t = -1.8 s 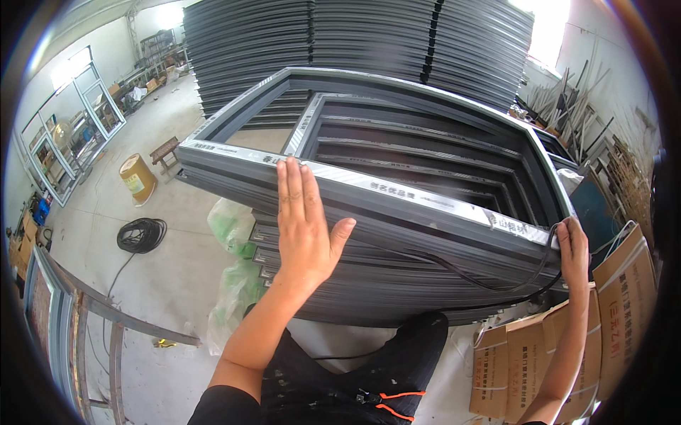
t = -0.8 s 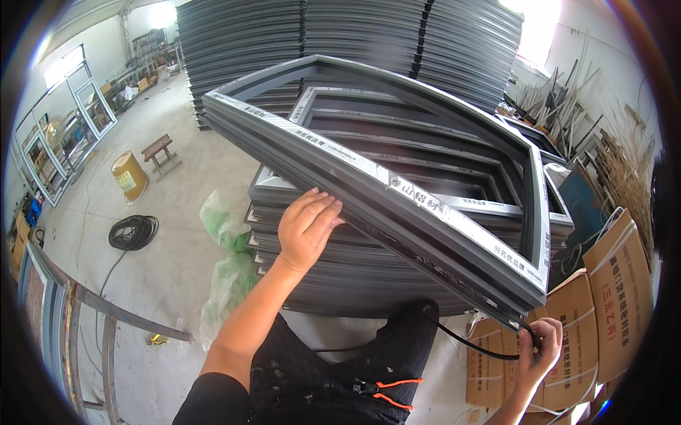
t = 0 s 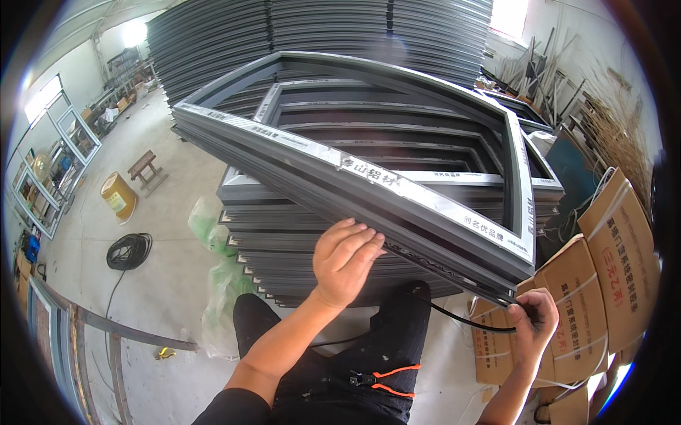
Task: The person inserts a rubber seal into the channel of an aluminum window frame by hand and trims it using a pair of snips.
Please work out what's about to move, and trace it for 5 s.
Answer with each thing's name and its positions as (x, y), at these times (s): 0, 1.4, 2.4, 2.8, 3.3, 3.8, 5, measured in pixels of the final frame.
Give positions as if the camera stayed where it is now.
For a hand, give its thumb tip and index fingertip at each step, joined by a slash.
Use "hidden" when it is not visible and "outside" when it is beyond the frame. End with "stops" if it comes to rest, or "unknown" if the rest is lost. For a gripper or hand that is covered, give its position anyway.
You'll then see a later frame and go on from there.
dark gray aluminum window frame: (367, 159) (381, 162) (380, 154) (359, 143) (367, 150) (360, 168) (344, 197)
black rubber seal strip: (484, 322) (496, 327) (504, 319) (489, 334) (489, 334) (489, 334) (301, 323)
left hand: (385, 249)/(383, 234) (405, 269)/(412, 249) (480, 306)/(495, 299) (444, 276)/(441, 244) (400, 202)/(395, 178) (240, 216)/(252, 215) (256, 329)/(266, 343)
right hand: (511, 307)/(522, 302) (517, 313)/(525, 305) (510, 316)/(514, 308) (539, 221)/(536, 211) (504, 220)/(508, 240) (315, 263)/(345, 256) (375, 371)/(377, 361)

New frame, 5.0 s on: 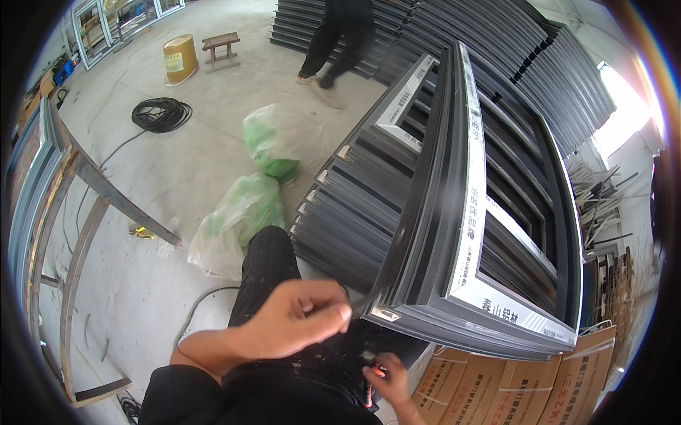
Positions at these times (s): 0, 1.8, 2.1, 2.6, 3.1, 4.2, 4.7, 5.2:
black rubber seal strip: (356, 306) (350, 286) (354, 285) (353, 304) (349, 310) (334, 338) (390, 323) (397, 322)
orange-handled snips: (375, 374) (348, 314) (351, 312) (366, 377) (370, 389) stops
left hand: (348, 312)/(344, 328) (312, 299)/(338, 274) (316, 296)/(336, 273) (335, 322)/(344, 310) (348, 327)/(348, 315) (379, 294)/(374, 311) (385, 268)/(374, 292) (366, 317)/(374, 313)
right hand: (366, 369)/(370, 360) (324, 321)/(345, 294) (329, 313)/(349, 293) (358, 376)/(372, 362) (303, 363)/(336, 338) (315, 385)/(295, 367) (407, 353)/(418, 335) (422, 345)/(427, 332)

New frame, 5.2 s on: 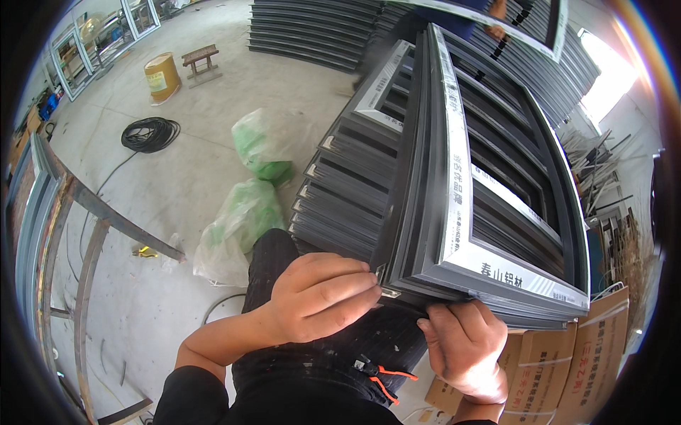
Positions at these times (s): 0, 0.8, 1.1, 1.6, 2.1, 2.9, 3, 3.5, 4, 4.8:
dark gray aluminum window frame: (490, 191) (490, 187) (462, 173) (457, 167) (462, 166) (461, 166) (462, 167) (464, 168) (459, 165) (460, 162)
black rubber seal strip: (404, 305) (404, 295) (446, 286) (506, 347) (506, 346) (535, 328) (522, 334) (513, 350) (513, 365) (505, 338)
left hand: (369, 299)/(375, 293) (377, 292)/(384, 292) (317, 183)/(316, 175) (318, 175)/(318, 157) (366, 206)/(368, 195) (356, 199)/(354, 185) (351, 194)/(348, 183) (368, 207)/(366, 192) (384, 220)/(395, 214) (392, 231)/(403, 222)
right hand: (430, 322)/(433, 308) (428, 322)/(420, 294) (470, 308)/(478, 297) (553, 324)/(567, 310) (548, 324)/(553, 320) (587, 351)/(580, 358) (586, 367)/(580, 368) (571, 327)/(574, 318) (576, 360)/(578, 351) (559, 326)/(558, 320)

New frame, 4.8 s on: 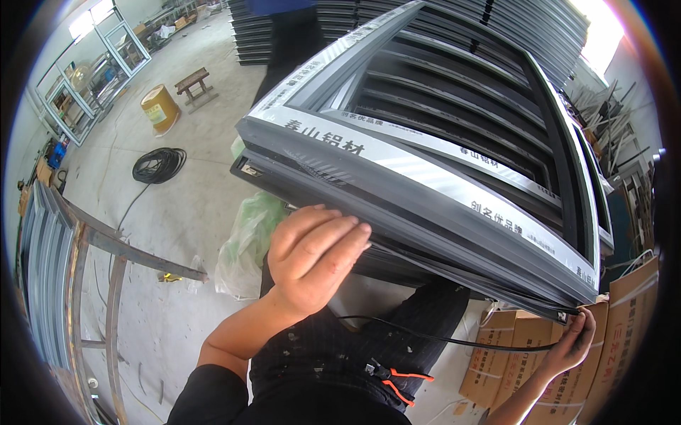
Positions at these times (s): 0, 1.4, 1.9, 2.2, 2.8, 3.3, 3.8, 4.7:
dark gray aluminum window frame: (431, 149) (454, 150) (462, 153) (465, 154) (475, 154) (446, 149) (461, 152) (465, 164)
black rubber seal strip: (511, 347) (518, 356) (519, 353) (522, 349) (528, 337) (520, 343) (519, 336) (487, 380)
left hand: (362, 240)/(364, 232) (407, 254)/(415, 254) (421, 264)/(428, 258) (453, 279)/(460, 282) (490, 300)/(506, 294) (425, 266)/(439, 266) (270, 200)/(268, 181) (376, 128)/(375, 118)
right hand: (584, 318)/(583, 310) (574, 327)/(573, 323) (572, 320)/(573, 317) (567, 320)/(571, 317) (555, 323)/(564, 316) (563, 323)/(566, 320) (606, 284)/(605, 283) (511, 331)/(543, 275)

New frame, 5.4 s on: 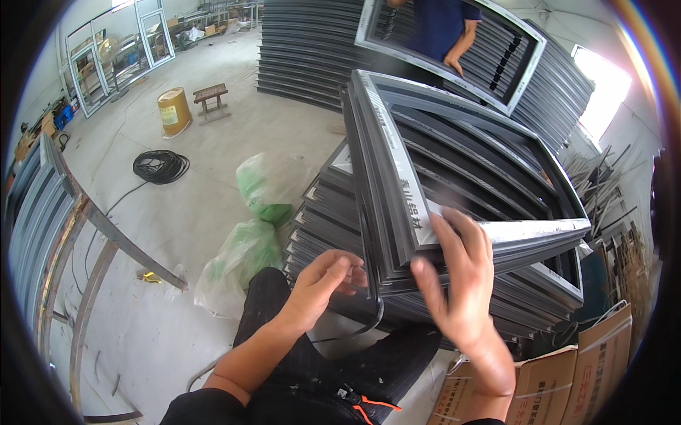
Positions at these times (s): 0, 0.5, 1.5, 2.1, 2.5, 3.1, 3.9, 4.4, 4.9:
black rubber seal strip: (375, 319) (384, 319) (384, 324) (368, 330) (369, 309) (372, 306) (353, 286) stops
orange-handled snips: (365, 405) (365, 405) (365, 405) (365, 405) (366, 397) (387, 369) (360, 319) (357, 314) (355, 313)
left hand: (343, 254)/(357, 260) (369, 193)/(376, 220) (383, 244)/(386, 271) (360, 297)/(373, 312) (352, 313)/(367, 334) (353, 308)/(358, 329) (333, 297)/(319, 297) (330, 300)/(319, 296) (328, 302)/(322, 296)
right hand: (414, 268)/(439, 225) (361, 352)/(372, 336) (381, 354)/(367, 358) (356, 362)/(358, 356) (357, 401)/(358, 396) (387, 377)/(380, 368) (346, 333)/(355, 317) (350, 325)/(360, 297) (350, 322)/(364, 293)

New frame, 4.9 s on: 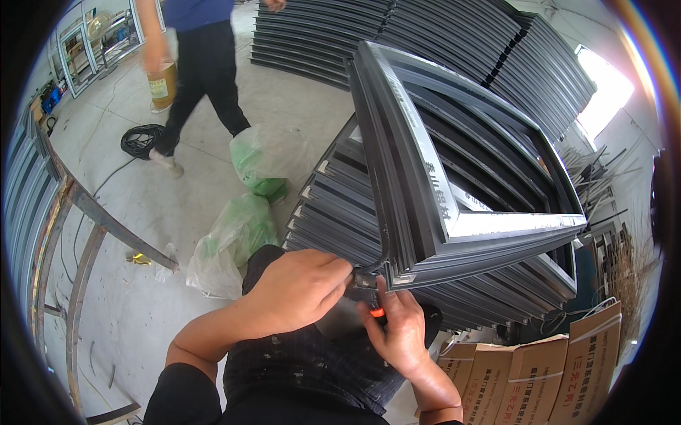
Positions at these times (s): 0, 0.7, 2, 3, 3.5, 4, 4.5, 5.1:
dark gray aluminum window frame: (463, 168) (463, 168) (466, 167) (466, 168) (467, 173) (464, 171) (456, 152) (440, 141)
black rubber seal strip: (370, 267) (372, 278) (399, 322) (430, 283) (432, 282) (480, 283) (473, 227) (377, 115)
orange-handled snips: (371, 297) (387, 333) (376, 375) stops
left hand: (344, 286)/(337, 280) (357, 294)/(353, 299) (393, 251)/(386, 275) (405, 278)/(394, 304) (419, 280)/(409, 305) (414, 281)/(407, 304) (336, 222)/(332, 259) (259, 75)/(258, 97)
right hand: (363, 306)/(378, 276) (384, 346)/(394, 326) (410, 359)/(411, 349) (453, 287)/(456, 277) (448, 287)/(452, 275) (548, 260)/(562, 248) (523, 202)/(528, 218) (420, 132)/(436, 128)

